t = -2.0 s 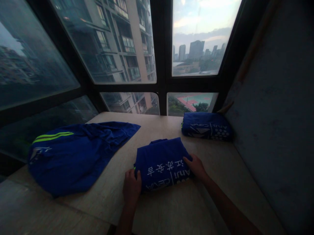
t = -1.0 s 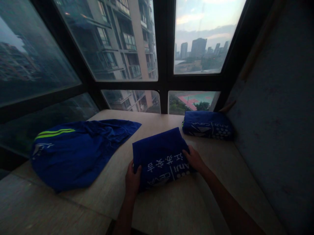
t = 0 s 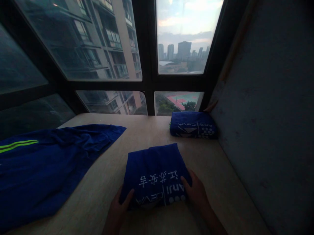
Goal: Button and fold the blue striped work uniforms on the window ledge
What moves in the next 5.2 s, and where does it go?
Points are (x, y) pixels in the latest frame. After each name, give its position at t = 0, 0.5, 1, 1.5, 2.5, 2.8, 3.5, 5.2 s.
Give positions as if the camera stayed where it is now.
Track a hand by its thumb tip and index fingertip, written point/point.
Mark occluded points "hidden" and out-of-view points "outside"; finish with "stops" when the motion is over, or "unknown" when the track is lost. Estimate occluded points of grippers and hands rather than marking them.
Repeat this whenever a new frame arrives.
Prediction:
folded blue uniform with white lettering: (156, 175) (186, 121) (193, 118) (194, 118) stops
blue jacket with neon stripes: (47, 166) (47, 166) (47, 166) (47, 166) (47, 166) (41, 170) (78, 162) (115, 196)
left hand: (131, 188)/(128, 184) (160, 126)/(153, 121) (174, 119)/(171, 115) (171, 125)/(167, 122) (115, 172)/(118, 166) (95, 157)/(90, 151) (128, 156)/(124, 152) (125, 180)/(119, 169)
right hand: (183, 176)/(184, 168) (217, 123)/(220, 115) (212, 118)/(213, 115) (214, 124)/(219, 118) (185, 164)/(184, 157) stops

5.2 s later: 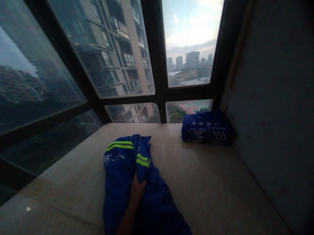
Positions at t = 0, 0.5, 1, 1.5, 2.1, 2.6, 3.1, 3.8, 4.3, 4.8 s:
blue jacket with neon stripes: (137, 189) (137, 183) (136, 176) (136, 179) (148, 180) (148, 179) (153, 176) (128, 147) (140, 176) (142, 176)

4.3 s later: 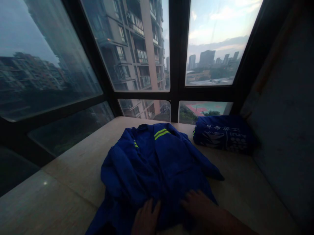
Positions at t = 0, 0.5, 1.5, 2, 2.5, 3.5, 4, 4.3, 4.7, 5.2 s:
blue jacket with neon stripes: (155, 173) (154, 173) (161, 158) (161, 159) (158, 159) (156, 167) (154, 165) (157, 166) stops
left hand: (151, 230)/(159, 199) (160, 207)/(160, 188) (170, 199)/(173, 193) (158, 175)/(159, 169) unknown
right hand: (190, 226)/(177, 200) (170, 195)/(168, 182) (194, 179)/(193, 182) (194, 184)/(192, 185) (193, 186)/(192, 185) (194, 186)/(193, 186) (194, 187)/(192, 185) (195, 203)/(191, 199) (187, 212)/(185, 218) (173, 180)/(170, 173)

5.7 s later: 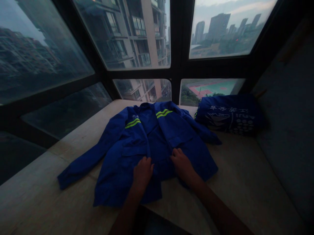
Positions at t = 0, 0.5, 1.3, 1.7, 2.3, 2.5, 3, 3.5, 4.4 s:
blue jacket with neon stripes: (155, 149) (155, 149) (156, 152) (156, 153) (155, 153) (156, 153) (155, 155) (161, 164) (161, 165)
left hand: (152, 165)/(151, 164) (145, 169)/(147, 168) (163, 163)/(165, 162) (163, 163)/(166, 162) (163, 162)/(163, 161) (163, 162)/(164, 161) (161, 165)/(163, 164) (163, 157)/(165, 156) (160, 155)/(162, 156)
right hand: (176, 162)/(171, 163) (174, 163)/(171, 162) (171, 165)/(167, 162) (167, 166)/(165, 163) (166, 164)/(166, 163) (166, 162)/(165, 162) (169, 161)/(168, 158) (177, 177)/(175, 177) (170, 159)/(169, 156)

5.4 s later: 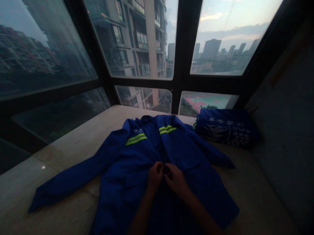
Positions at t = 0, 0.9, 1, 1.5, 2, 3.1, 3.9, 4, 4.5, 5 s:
left hand: (163, 167)/(164, 167) (163, 165)/(162, 166) (163, 165)/(162, 166) (163, 164)/(162, 166) (163, 164)/(162, 164) (150, 155)/(149, 154) (150, 157)/(151, 157) (150, 156)/(152, 157) (159, 142)/(158, 143) (160, 151)/(160, 152)
right hand: (168, 174)/(162, 165) (168, 166)/(164, 164) (166, 165)/(164, 165) (164, 167)/(163, 167) (167, 164)/(165, 165) (172, 165)/(171, 165) (166, 158)/(166, 156) (167, 157)/(167, 155) (165, 152)/(161, 148) (165, 151)/(162, 150)

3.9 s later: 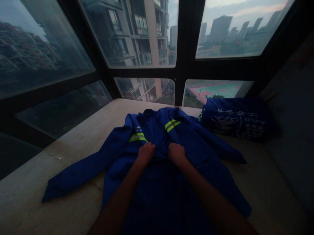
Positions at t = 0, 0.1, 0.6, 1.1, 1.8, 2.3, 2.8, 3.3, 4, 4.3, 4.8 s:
left hand: (154, 151)/(154, 151) (154, 150)/(155, 151) (162, 136)/(161, 137) (164, 145)/(164, 146) (163, 146)/(164, 146) (165, 144)/(166, 144) (165, 145)/(167, 144) (165, 146)/(167, 145) (166, 143)/(167, 144) (166, 143)/(167, 144) (168, 146)/(167, 144)
right hand: (169, 152)/(170, 150) (171, 151)/(171, 148) (168, 146)/(165, 142) (168, 145)/(166, 144) (168, 147)/(167, 144) (170, 148)/(168, 143) (169, 148)/(168, 142) (171, 146)/(169, 144) (168, 148)/(165, 146) (170, 147)/(166, 145) (169, 148)/(167, 143)

